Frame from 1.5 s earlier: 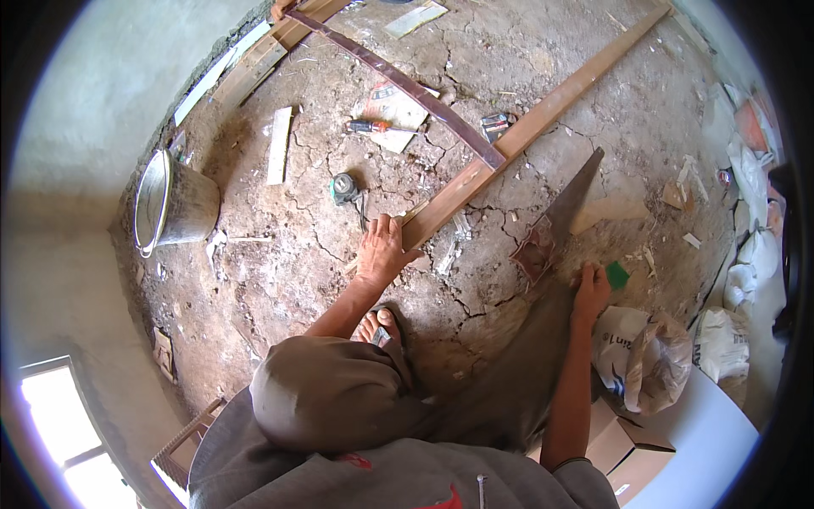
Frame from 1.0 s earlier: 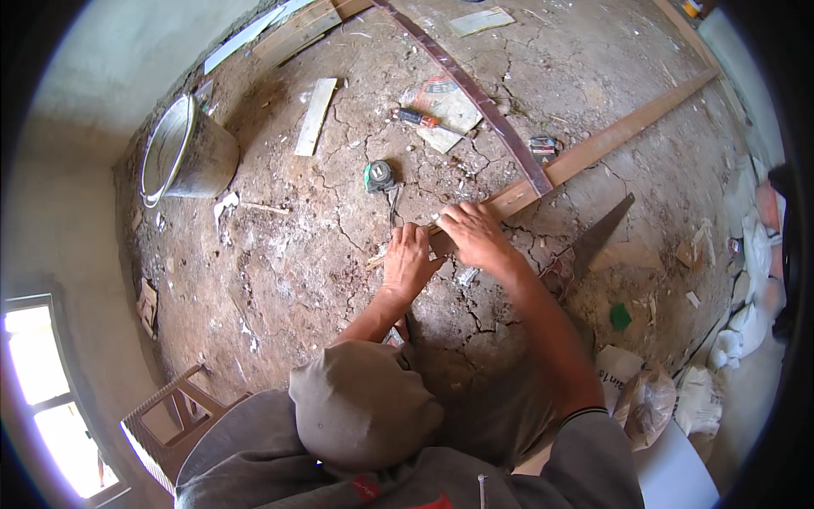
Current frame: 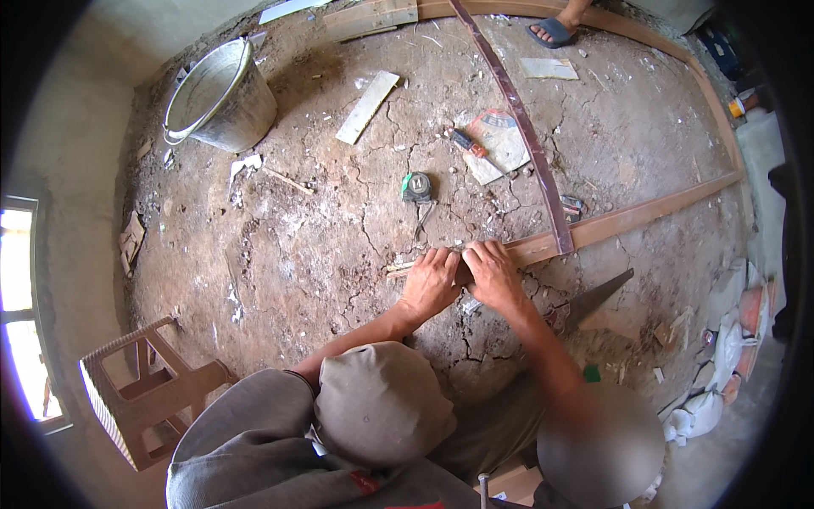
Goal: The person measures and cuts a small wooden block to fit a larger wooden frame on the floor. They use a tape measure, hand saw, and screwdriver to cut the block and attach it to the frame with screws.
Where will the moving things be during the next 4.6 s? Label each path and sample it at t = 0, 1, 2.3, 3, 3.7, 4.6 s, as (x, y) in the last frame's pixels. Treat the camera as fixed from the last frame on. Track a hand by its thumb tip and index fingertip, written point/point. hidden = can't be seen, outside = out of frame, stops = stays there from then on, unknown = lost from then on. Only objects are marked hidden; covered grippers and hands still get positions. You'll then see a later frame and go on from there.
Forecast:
left hand: (457, 283)/(455, 259) (395, 327)/(393, 320) (392, 278)/(405, 296) (392, 277)/(403, 295) (390, 280)/(403, 297) (410, 308)/(421, 278)
right hand: (475, 278)/(468, 256) (543, 351)/(564, 345) (573, 260)/(583, 266) (571, 258)/(582, 263) (571, 260)/(582, 265) (577, 265)/(587, 270)

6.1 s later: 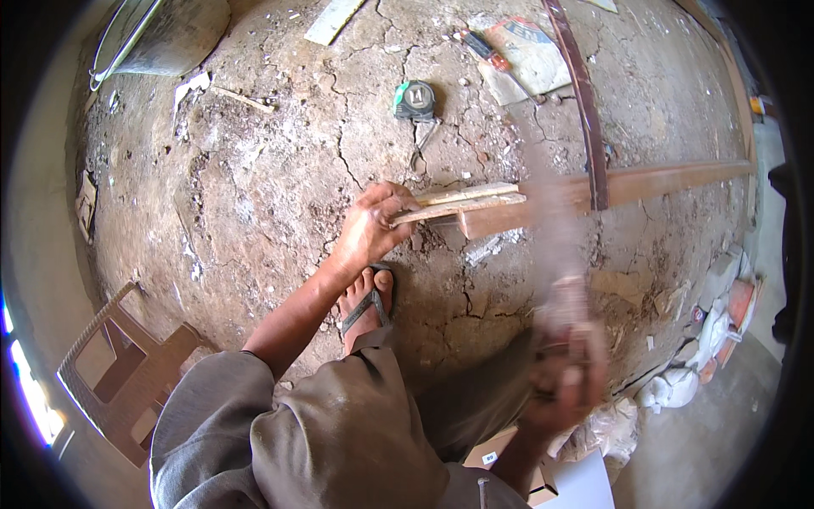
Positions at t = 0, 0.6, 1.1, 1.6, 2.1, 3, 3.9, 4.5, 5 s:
hand saw with dark red handle: (555, 242) (524, 201) (461, 223) (450, 224) (455, 217) (432, 234) (437, 239) (440, 252) (431, 245)
left hand: (408, 225)/(415, 206) (422, 245)/(412, 224) (430, 252)/(413, 229) (431, 246)/(413, 227) (431, 236)/(412, 226) (423, 224)/(418, 218) (424, 220)/(414, 211) (410, 212)/(411, 205) (407, 205)/(404, 200)
right hand: (574, 376)/(589, 328) (471, 335)/(493, 308) (462, 340)/(474, 316) (461, 337)/(468, 311) (431, 362)/(468, 308) (435, 341)/(454, 302) (447, 368)/(473, 329) (452, 368)/(475, 330) (443, 356)/(463, 314)

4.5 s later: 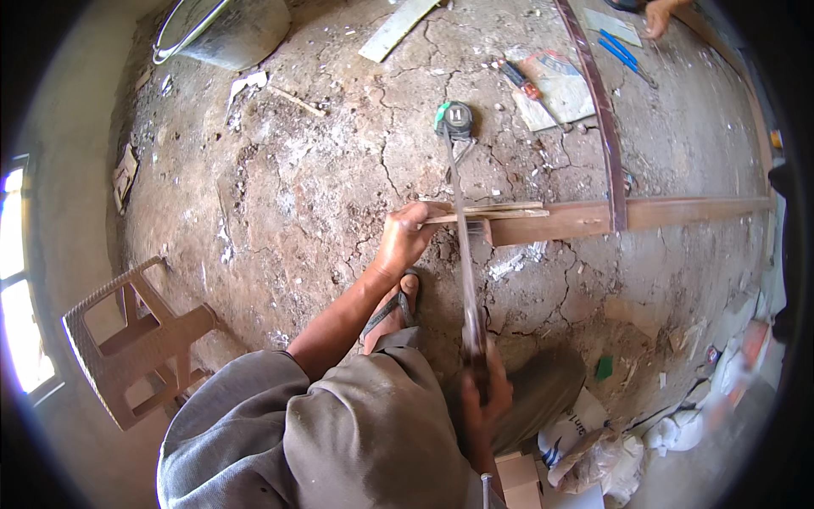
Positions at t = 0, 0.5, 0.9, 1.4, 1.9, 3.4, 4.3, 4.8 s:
hand saw with dark red handle: (466, 261) (462, 257) (462, 260) (470, 294) (465, 247) (469, 257) (471, 271) (472, 269)
left hand: (441, 222)/(443, 215) (439, 215)/(437, 209) (438, 214)/(436, 210) (442, 218)/(441, 212) (441, 221)/(440, 217) (433, 236)/(444, 220) stops
right hand: (465, 371)/(491, 336) (459, 358)/(482, 319) (463, 354)/(483, 318) (469, 370)/(493, 332) (468, 355)/(491, 322) (469, 382)/(489, 360) (472, 366)/(493, 342) (475, 369)/(497, 343)

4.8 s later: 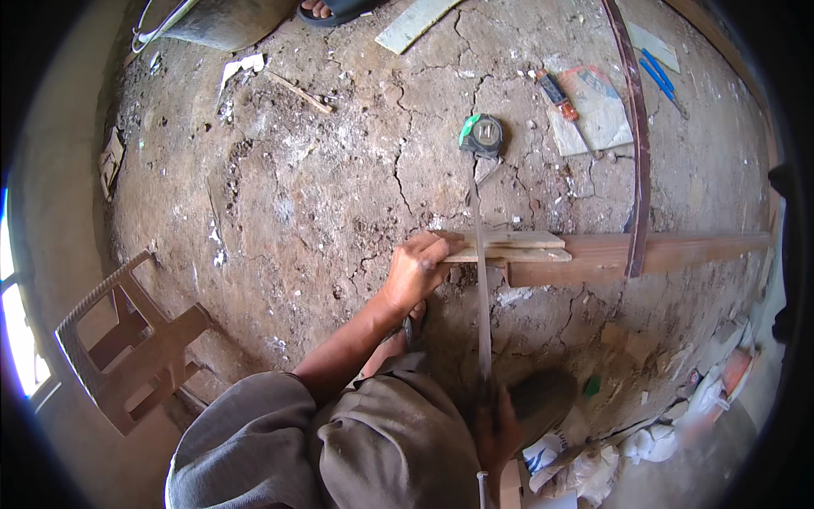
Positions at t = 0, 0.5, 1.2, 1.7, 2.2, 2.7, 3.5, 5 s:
hand saw with dark red handle: (483, 299) (480, 263) (467, 304) (470, 314) (477, 296) (476, 279) (476, 279) (476, 296)
left hand: (445, 261)/(460, 245) (445, 257)/(461, 243) (444, 253)/(456, 241) (443, 252)/(456, 239) (443, 260)/(458, 245) (443, 261)/(457, 244) (443, 261)/(456, 244) (455, 243)/(455, 231)
right hand: (477, 400)/(500, 376) (475, 389)/(495, 365) (461, 404)/(482, 378) (466, 401)/(484, 378) (468, 397)/(486, 374) (467, 396)/(484, 376) (458, 384)/(480, 364) (452, 395)/(477, 366)

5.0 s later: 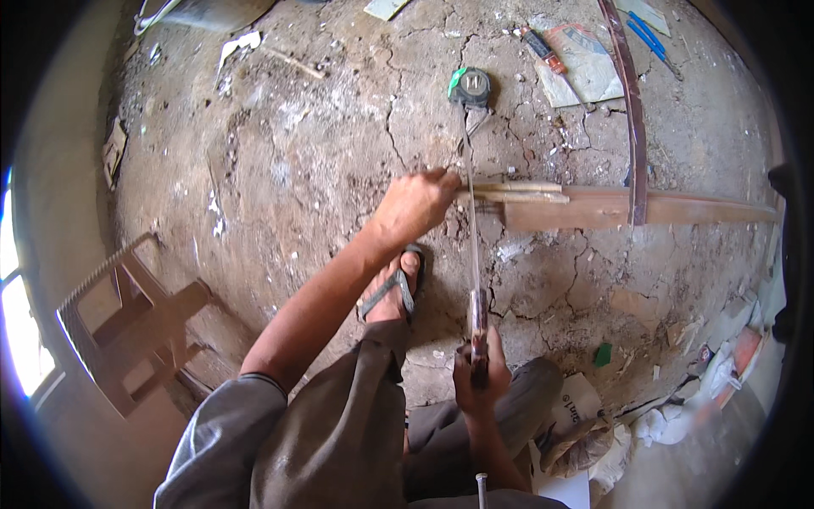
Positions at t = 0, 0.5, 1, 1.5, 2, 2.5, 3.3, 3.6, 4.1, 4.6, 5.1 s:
hand saw with dark red handle: (474, 248) (473, 234) (476, 277) (472, 260) (471, 261) (473, 277) (475, 261) (475, 252) (474, 281) (465, 262) (470, 276)
right hand: (453, 354)/(478, 323) (468, 324)/(488, 294) (467, 342)/(491, 311) (466, 339)/(487, 310) (463, 334)/(483, 299) (469, 353)/(492, 326) (467, 348)/(492, 315) (469, 337)/(488, 305) (470, 350)/(487, 321) (462, 350)/(476, 323) (471, 352)/(486, 324)

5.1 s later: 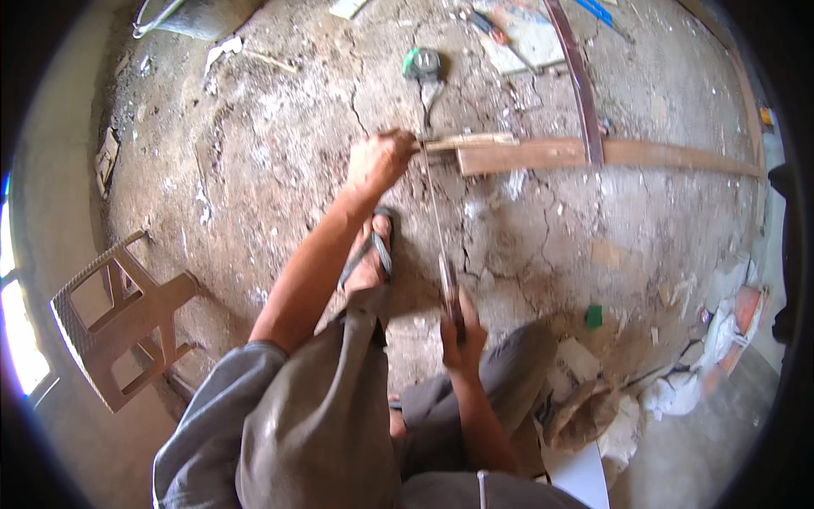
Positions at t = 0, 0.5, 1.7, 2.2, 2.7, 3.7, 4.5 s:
hand saw with dark red handle: (438, 229) (444, 240) (455, 253) (448, 236) (435, 248) (432, 169) (433, 216)
small pale wooden offcut: (413, 146) (406, 149) hidden (370, 189) stops
left hand: (417, 151)/(411, 144) (401, 172)/(401, 141) (421, 177)/(412, 158) (424, 158)/(423, 148) (417, 139)/(410, 141) (420, 143)/(416, 140) (411, 142)/(403, 144)
right hand: (447, 305)/(459, 276) (443, 335)/(463, 303) (443, 356)/(462, 337) (447, 352)/(470, 322) (434, 327)/(456, 295) (443, 261)/(459, 234) (434, 280)/(454, 250)

